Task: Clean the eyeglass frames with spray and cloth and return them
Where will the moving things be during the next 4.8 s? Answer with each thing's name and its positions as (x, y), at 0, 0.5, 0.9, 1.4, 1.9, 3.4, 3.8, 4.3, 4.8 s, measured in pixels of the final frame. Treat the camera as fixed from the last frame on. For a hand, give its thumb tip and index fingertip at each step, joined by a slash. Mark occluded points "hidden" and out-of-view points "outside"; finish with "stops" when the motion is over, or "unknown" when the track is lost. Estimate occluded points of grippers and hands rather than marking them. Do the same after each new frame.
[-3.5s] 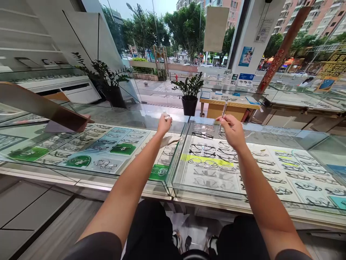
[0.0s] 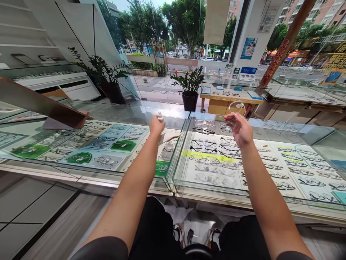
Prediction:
beige cleaning cloth: (169, 136) (174, 134) (172, 127) (210, 130) (213, 131) (216, 128) (213, 129) (212, 130) (210, 131)
clear-framed eyeglasses: (232, 118) (229, 118) (228, 118) (219, 118) (216, 119) (212, 119) stops
left hand: (164, 124)/(159, 117) (176, 139)/(177, 133) (178, 120)/(176, 123) (202, 120)/(205, 123) (211, 128)/(215, 125) (209, 125)/(211, 125) (210, 128)/(211, 125) (212, 131)/(213, 126) (212, 134)/(214, 126)
right hand: (235, 114)/(229, 117) (233, 115)/(227, 117) (229, 116)/(223, 119) (220, 120)/(214, 123) (218, 120)/(212, 123) (212, 125)/(211, 125) stops

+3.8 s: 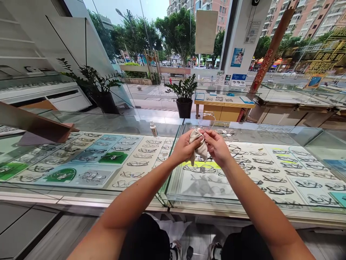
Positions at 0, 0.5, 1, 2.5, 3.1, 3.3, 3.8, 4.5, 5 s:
beige cleaning cloth: (199, 147) (200, 146) (199, 147) (185, 140) (190, 143) (192, 142) (191, 139) stops
clear-framed eyeglasses: (203, 129) (204, 128) (205, 127) (195, 137) (197, 136) stops
left hand: (203, 137)/(204, 134) (205, 140)/(206, 134) (205, 144)/(207, 134) (187, 123)/(192, 129) (195, 132)/(195, 135) (196, 134)/(196, 133) (195, 130)/(193, 130) (200, 135)/(197, 135) (198, 135)/(196, 132)
right hand: (204, 134)/(203, 134) (204, 134)/(205, 133) (206, 133)/(205, 132) (199, 140)/(200, 142) (198, 141)/(199, 144) (199, 139)/(198, 142) (200, 136)/(199, 138) (196, 143)/(197, 146) (195, 143)/(197, 146)

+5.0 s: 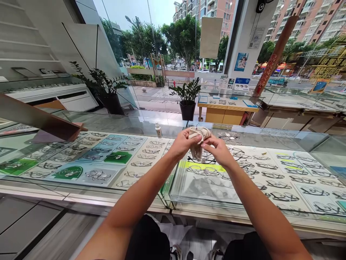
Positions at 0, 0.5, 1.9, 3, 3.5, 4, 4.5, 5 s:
beige cleaning cloth: (197, 141) (196, 144) (174, 143) stops
clear-framed eyeglasses: (203, 136) (201, 135) (208, 137) (217, 90) (220, 95) (222, 96) (222, 96) (222, 93)
left hand: (203, 137)/(201, 134) (193, 124)/(196, 132) (207, 144)/(205, 127) (211, 98)/(199, 84) (209, 103)/(203, 87) (210, 104)/(206, 86) (209, 104)/(205, 82) (209, 100)/(200, 83)
right hand: (200, 144)/(202, 148) (206, 138)/(206, 141) (211, 140)/(212, 142) (233, 99)/(240, 83) (234, 105)/(240, 92) (235, 106)/(240, 95) (235, 105)/(243, 92) (234, 103)/(244, 89)

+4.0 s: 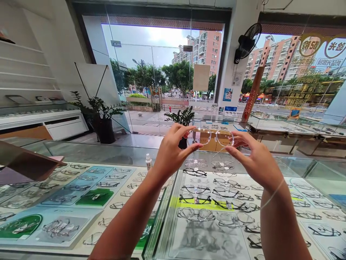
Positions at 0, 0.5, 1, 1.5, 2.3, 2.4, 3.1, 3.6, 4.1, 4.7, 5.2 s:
clear-framed eyeglasses: (212, 136) (213, 137) (212, 134) (209, 135) (210, 135) (210, 136) (207, 136) (204, 129) (204, 130) (208, 135) (210, 145)
left hand: (202, 145)/(198, 129) (202, 145)/(197, 126) (201, 140)/(193, 125) (201, 141)/(191, 126) (203, 143)/(191, 130) (203, 143)/(191, 130) (199, 145)/(188, 132) (197, 137)/(185, 123) (197, 137)/(186, 124) (202, 143)/(192, 127) (202, 148)/(199, 132)
right hand: (225, 146)/(229, 134) (225, 145)/(231, 132) (224, 143)/(232, 131) (220, 145)/(228, 131) (221, 146)/(227, 135) (221, 145)/(227, 135) (219, 146)/(224, 133) (217, 140)/(222, 125) (225, 133)/(222, 128) (226, 132)/(220, 131) (218, 140)/(216, 141)

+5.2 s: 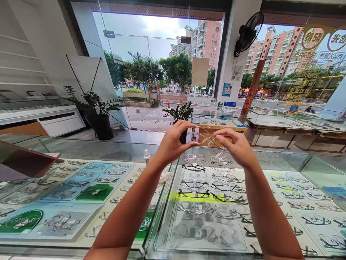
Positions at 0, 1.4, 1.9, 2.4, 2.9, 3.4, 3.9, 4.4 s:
clear-framed eyeglasses: (208, 140) (202, 145) (203, 144) (198, 150) (199, 160) (201, 168) (200, 175) (198, 177)
left hand: (200, 144)/(198, 128) (197, 146)/(199, 126) (207, 142)/(205, 146) (201, 143)/(199, 145) (196, 155)/(196, 155) (194, 172)/(195, 172) (193, 174)/(195, 174) (193, 166)/(194, 165)
right hand: (216, 135)/(214, 136) (205, 143)/(204, 145) (205, 140)/(204, 143) (202, 145)/(199, 145) (204, 147)/(210, 155) stops

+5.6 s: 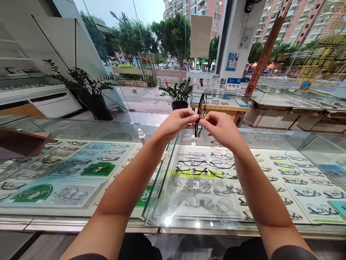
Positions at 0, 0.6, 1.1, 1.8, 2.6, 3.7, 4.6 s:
black-framed eyeglasses: (200, 116) (195, 114) (190, 113) (193, 110) (197, 105) (216, 139) (218, 137)
left hand: (201, 117)/(196, 119) (197, 116)/(192, 117) (194, 116)/(188, 117) (197, 112)/(191, 113) (200, 112)/(193, 112) (142, 131)/(130, 123) unknown
right hand: (200, 121)/(204, 127) (205, 119)/(206, 123) (210, 114)/(207, 108) (204, 118)/(200, 111) (196, 121)/(193, 110) (209, 138)/(208, 131) (209, 138)/(206, 132)

